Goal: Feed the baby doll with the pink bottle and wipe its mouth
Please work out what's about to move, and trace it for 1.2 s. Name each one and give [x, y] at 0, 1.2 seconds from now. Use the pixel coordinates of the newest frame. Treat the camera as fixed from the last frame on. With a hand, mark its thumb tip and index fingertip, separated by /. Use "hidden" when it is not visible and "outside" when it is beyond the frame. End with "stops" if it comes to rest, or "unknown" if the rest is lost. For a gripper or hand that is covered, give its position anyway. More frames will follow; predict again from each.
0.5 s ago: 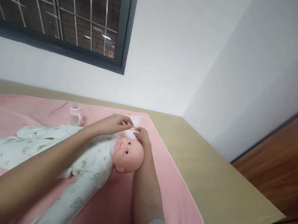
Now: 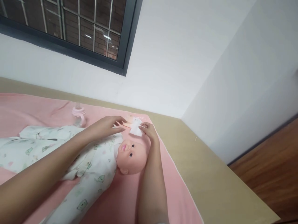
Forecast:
white folded wipe: [136, 128] [119, 132]
right hand: [139, 127]/[140, 126] [121, 124]/[122, 116]

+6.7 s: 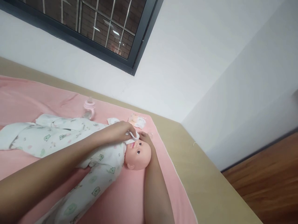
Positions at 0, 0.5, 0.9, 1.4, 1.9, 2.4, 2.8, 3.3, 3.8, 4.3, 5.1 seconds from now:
pink baby bottle: [89, 109] [89, 109] [89, 109] [89, 109] [89, 109] [89, 109] [89, 109] [88, 108] [88, 108] [93, 104] [117, 124]
clear bottle cap: [150, 134] [150, 134] hidden hidden hidden hidden hidden [151, 132] [151, 134] [155, 130] [135, 110]
white folded wipe: [132, 138] [133, 139] [133, 135] [127, 127] [126, 125] [138, 127] [138, 132] [138, 132] [138, 132] [138, 132] hidden
left hand: [131, 138]/[135, 140] [132, 139]/[136, 141] [131, 135]/[135, 137] [125, 125]/[129, 127] [125, 123]/[128, 121] [107, 104]/[106, 103] [93, 96]/[92, 90] [91, 110]/[88, 98] [91, 112]/[87, 102] [97, 106]/[95, 96] [120, 126]/[130, 108]

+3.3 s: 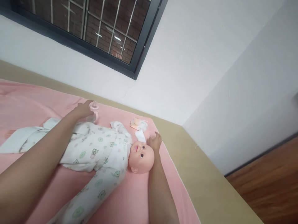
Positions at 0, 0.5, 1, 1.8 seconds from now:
pink baby bottle: [93, 112] [93, 112] [98, 108] [123, 128]
clear bottle cap: [153, 136] [153, 137] [158, 134] [139, 115]
left hand: [96, 114]/[93, 102] [95, 116]/[91, 106] [102, 110]/[100, 101] [126, 130]/[134, 112]
right hand: [152, 139]/[155, 133] [152, 139]/[157, 134] [154, 134]/[160, 131] [134, 123]/[140, 108]

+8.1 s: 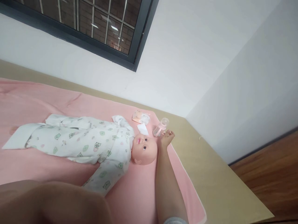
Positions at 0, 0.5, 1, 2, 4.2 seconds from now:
pink baby bottle: [160, 129] [160, 128] [160, 125] [134, 115] [98, 110]
clear bottle cap: [164, 123] [165, 123] [166, 119] [140, 105] [154, 132]
right hand: [170, 131]/[171, 130] [160, 124]/[169, 121] [160, 121]/[169, 118] [131, 113]/[140, 103] [159, 129]/[161, 127]

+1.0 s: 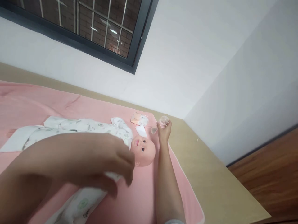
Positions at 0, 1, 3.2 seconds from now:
pink baby bottle: [159, 126] [132, 116] [97, 112]
clear bottle cap: [164, 121] [139, 108] [152, 134]
right hand: [159, 123]/[167, 119] [130, 115]/[139, 106] [157, 131]/[160, 129]

